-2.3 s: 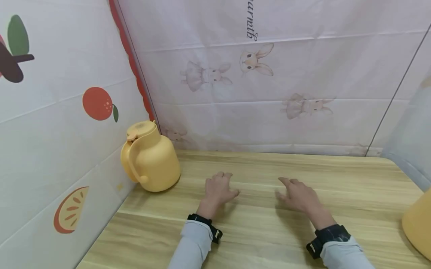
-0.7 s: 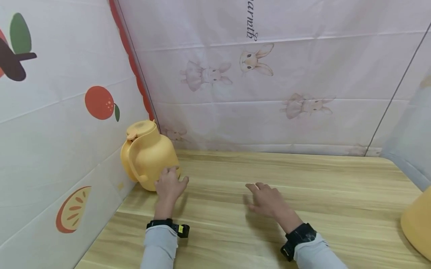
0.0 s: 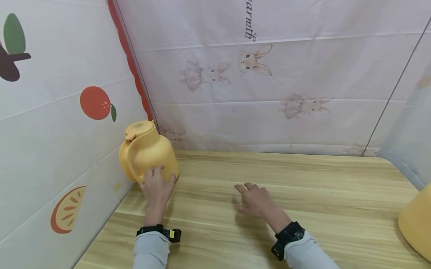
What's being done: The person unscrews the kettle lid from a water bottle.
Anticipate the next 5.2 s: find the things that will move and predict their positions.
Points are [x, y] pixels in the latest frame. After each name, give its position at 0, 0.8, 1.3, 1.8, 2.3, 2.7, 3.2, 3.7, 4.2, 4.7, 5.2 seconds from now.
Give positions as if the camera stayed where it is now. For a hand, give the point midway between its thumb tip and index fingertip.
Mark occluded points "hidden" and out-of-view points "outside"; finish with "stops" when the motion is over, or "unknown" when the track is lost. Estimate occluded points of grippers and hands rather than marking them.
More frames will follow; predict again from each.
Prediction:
yellow thermos kettle: [152, 158] [152, 158] [152, 158] [151, 159] [151, 159] [152, 159] [154, 161] [159, 162] [166, 164] [174, 164] [181, 165]
yellow kettle lid: [139, 129] [139, 129] [139, 129] [139, 129] [139, 129] [138, 129] [140, 130] [148, 131] [157, 132] [166, 132] [174, 133]
left hand: [166, 170] [137, 167] [121, 169] [130, 165] [132, 164] [133, 165] [136, 167] [140, 170] [145, 171] [151, 173] [159, 172]
right hand: [234, 195] [230, 197] [224, 202] [220, 205] [219, 206] [220, 205] [225, 202] [233, 200] [238, 197] [242, 196] [246, 195]

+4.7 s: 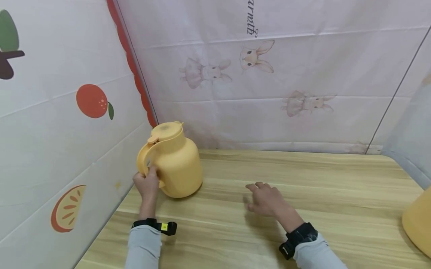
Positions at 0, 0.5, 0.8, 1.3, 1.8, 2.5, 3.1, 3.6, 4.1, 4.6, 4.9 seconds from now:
yellow thermos kettle: [175, 163] [182, 164] [189, 165] [197, 167] [206, 168] [215, 171] [224, 173] [235, 175] [246, 177] [255, 179] [260, 180]
yellow kettle lid: [166, 130] [174, 131] [182, 132] [190, 133] [200, 134] [211, 136] [221, 137] [232, 139] [245, 140] [255, 142] [262, 142]
left hand: [152, 171] [159, 170] [164, 172] [170, 173] [177, 173] [186, 175] [193, 175] [202, 176] [213, 176] [222, 177] [226, 178]
right hand: [244, 195] [248, 193] [251, 194] [256, 195] [261, 197] [268, 201] [277, 199] [284, 198] [292, 196] [301, 193] [303, 194]

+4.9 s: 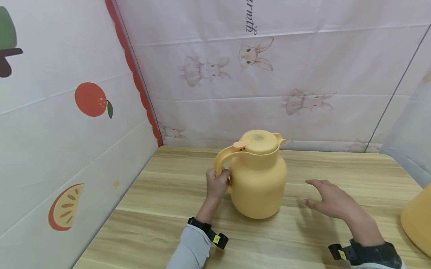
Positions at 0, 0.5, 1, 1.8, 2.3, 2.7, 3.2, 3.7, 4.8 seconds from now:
yellow thermos kettle: [258, 178] [265, 180] [271, 180] stops
yellow kettle lid: [259, 140] [268, 142] [274, 142] stops
left hand: [224, 176] [231, 178] [237, 179] stops
right hand: [300, 192] [308, 186] [307, 169] [297, 153] [285, 149] [280, 149] [269, 144] [263, 143] [255, 140]

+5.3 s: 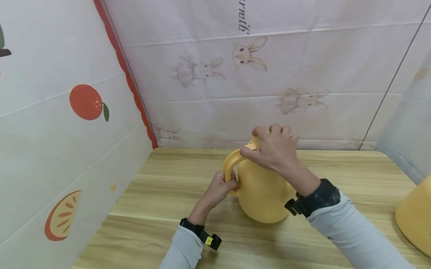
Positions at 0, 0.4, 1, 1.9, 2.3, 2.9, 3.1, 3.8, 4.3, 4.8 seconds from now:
right hand: [246, 142] [246, 143] [246, 150] [253, 154] [258, 157] [274, 156] [282, 152] [289, 141] [280, 131] [266, 129]

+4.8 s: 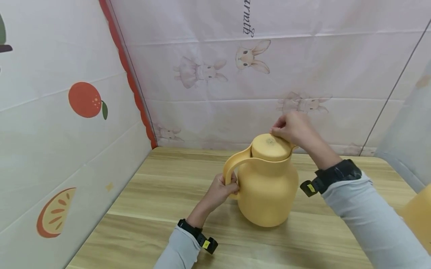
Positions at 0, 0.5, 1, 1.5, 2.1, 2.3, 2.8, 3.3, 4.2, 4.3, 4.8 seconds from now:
right hand: [269, 132] [256, 133] [248, 138] [249, 148] [260, 158] [269, 163] [289, 153] [290, 138] [275, 130] [274, 130] [264, 129]

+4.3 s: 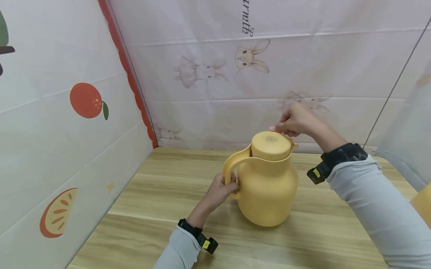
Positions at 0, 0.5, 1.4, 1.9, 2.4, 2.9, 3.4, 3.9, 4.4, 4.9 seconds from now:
right hand: [273, 130] [262, 128] [244, 138] [243, 140] [247, 155] [263, 168] [286, 162] [291, 156] [281, 147] [261, 147]

